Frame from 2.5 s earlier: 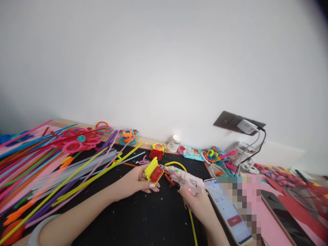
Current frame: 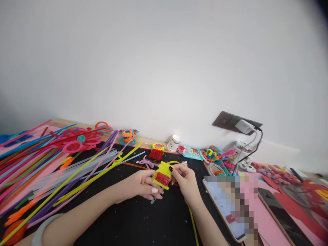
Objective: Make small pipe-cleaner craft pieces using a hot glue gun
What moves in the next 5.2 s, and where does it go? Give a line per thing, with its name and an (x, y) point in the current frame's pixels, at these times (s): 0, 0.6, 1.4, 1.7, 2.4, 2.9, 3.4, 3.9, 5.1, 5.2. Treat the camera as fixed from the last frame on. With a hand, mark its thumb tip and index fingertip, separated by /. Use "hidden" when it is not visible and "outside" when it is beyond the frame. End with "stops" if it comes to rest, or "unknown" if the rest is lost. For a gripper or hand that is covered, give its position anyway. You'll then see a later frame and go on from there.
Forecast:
left hand: (160, 192)/(164, 182) (161, 184)/(164, 178) (159, 186)/(163, 172) (159, 183)/(163, 171) (160, 180)/(162, 171) (159, 177)/(160, 168) (160, 178)/(162, 169) (160, 184)/(163, 175) (153, 175)/(157, 171) (153, 178)/(158, 172)
right hand: (171, 167)/(169, 171) (169, 171)/(164, 171) (170, 173)/(160, 175) (170, 175)/(161, 169) (169, 172)/(160, 172) (169, 173)/(161, 169) (169, 173)/(161, 172) (170, 171)/(163, 173) (167, 174)/(159, 170) (168, 173)/(161, 170)

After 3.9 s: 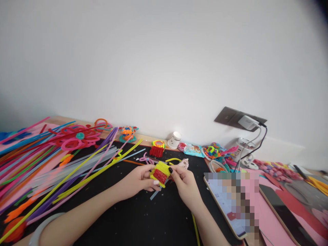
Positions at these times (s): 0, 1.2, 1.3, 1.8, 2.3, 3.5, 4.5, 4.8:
left hand: (160, 182)/(163, 172) (152, 173)/(157, 168) (153, 176)/(158, 170) (154, 173)/(160, 167) (155, 173)/(160, 168) (155, 172)/(160, 169) (156, 174)/(160, 171) (156, 174)/(160, 172)
right hand: (170, 169)/(163, 171) (168, 171)/(159, 168) (168, 170)/(161, 168) (170, 172)/(167, 166) (168, 177)/(167, 170) stops

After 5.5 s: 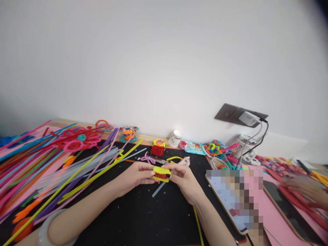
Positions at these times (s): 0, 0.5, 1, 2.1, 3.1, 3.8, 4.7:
left hand: (157, 173)/(161, 171) (157, 173)/(161, 172) (158, 174)/(161, 173) (157, 167)/(158, 170) (161, 175)/(158, 172) (159, 173)/(159, 171) (159, 171)/(161, 161)
right hand: (166, 176)/(164, 167) (167, 177)/(163, 172) (167, 172)/(165, 179) (163, 179)/(161, 167) (165, 171)/(163, 169) (164, 172)/(163, 167) (164, 174)/(164, 160)

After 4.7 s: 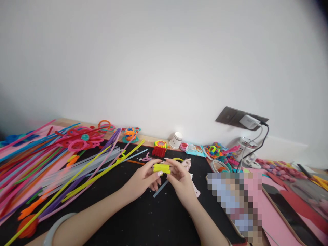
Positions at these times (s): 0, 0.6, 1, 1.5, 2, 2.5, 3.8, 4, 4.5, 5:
left hand: (161, 172)/(163, 162) (161, 171)/(163, 164) (162, 173)/(165, 166) (159, 166)/(164, 163) (150, 159)/(147, 168) (162, 177)/(163, 162) (163, 173)/(162, 169) (163, 174)/(161, 171) (164, 174)/(164, 169) (164, 174)/(165, 168)
right hand: (166, 175)/(166, 161) (165, 176)/(166, 165) (165, 175)/(166, 168) (165, 175)/(166, 164) (171, 169)/(172, 161) (171, 171)/(170, 169) (169, 176)/(169, 169) stops

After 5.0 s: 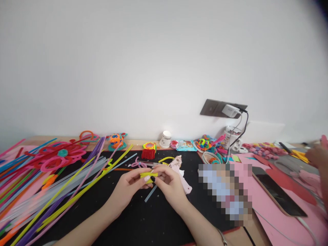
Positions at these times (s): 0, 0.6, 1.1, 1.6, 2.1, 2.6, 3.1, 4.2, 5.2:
yellow and red pipe-cleaner craft piece: (148, 178) (150, 179) (150, 173) (151, 171) (149, 170) (148, 170) (150, 171) (148, 171) (145, 167)
smartphone in a light case: (223, 193) (223, 193) (223, 193) (223, 193) (223, 193) (223, 193) (223, 193) (223, 193) (215, 184)
right hand: (154, 179)/(153, 174) (155, 178)/(154, 175) (155, 177)/(154, 172) (153, 174)/(154, 171) (154, 172)/(154, 169) (155, 175)/(152, 171) (154, 175)/(153, 167) (156, 176)/(154, 162) (214, 182)/(217, 174)

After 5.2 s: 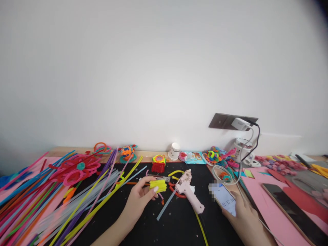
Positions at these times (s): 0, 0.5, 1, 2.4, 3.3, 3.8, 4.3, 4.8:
yellow and red pipe-cleaner craft piece: (158, 186) (163, 191) (165, 190) (163, 194) (163, 193) (161, 188) (158, 185) (158, 185)
left hand: (159, 187)/(157, 181) (161, 195)/(162, 187) (160, 196)/(161, 183) (161, 191)/(162, 194) (162, 191)/(162, 191) (159, 187)/(160, 187) (155, 183)/(155, 183) (155, 182)/(156, 179)
right hand: (227, 202)/(229, 193) (164, 198)/(162, 183) (166, 195)/(167, 185) (165, 196)/(165, 191) (166, 196)/(165, 187) (175, 184)/(175, 189) (179, 182)/(182, 198) (175, 185)/(179, 199)

